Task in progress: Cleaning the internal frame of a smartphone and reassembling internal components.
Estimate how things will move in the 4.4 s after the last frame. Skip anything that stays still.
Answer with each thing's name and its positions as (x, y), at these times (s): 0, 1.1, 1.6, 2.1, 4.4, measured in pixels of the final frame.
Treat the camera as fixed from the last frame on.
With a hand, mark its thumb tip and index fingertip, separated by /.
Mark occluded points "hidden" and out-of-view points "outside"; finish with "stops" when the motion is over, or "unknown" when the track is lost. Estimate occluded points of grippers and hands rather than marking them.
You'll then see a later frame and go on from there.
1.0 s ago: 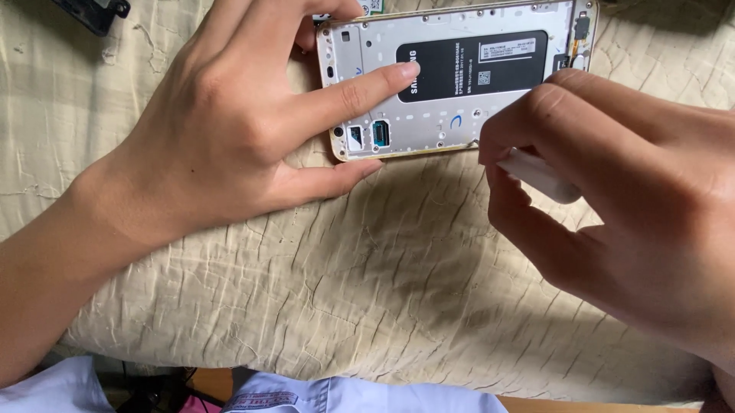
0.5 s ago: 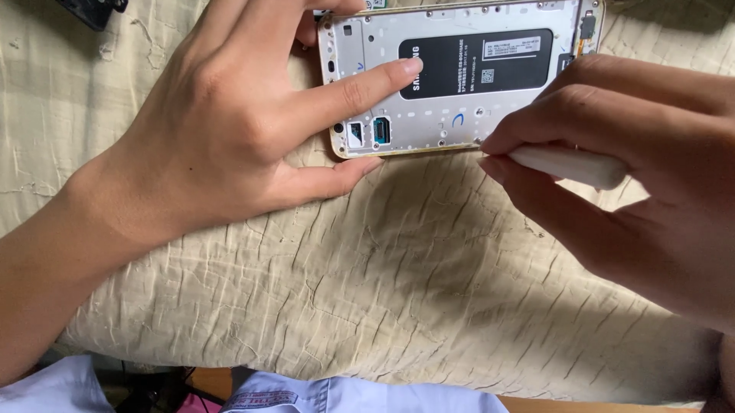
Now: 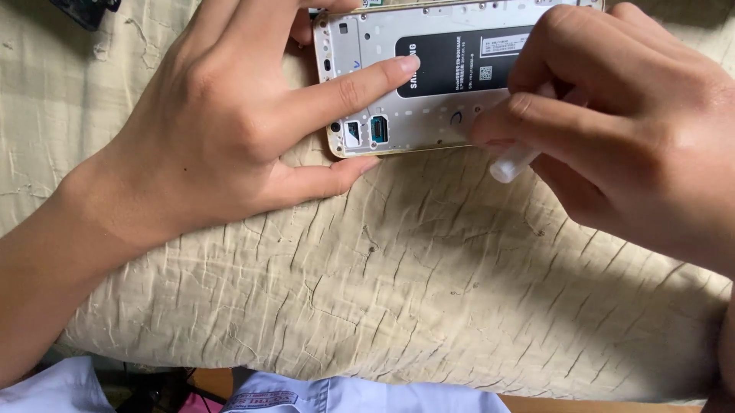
small white-handled screwdriver: (525, 150) (490, 180) (605, 137) (724, 93) hidden
right hand: (501, 103)/(482, 129) (454, 139)/(498, 122) (603, 80)/(588, 76) (578, 76)/(576, 65) unknown

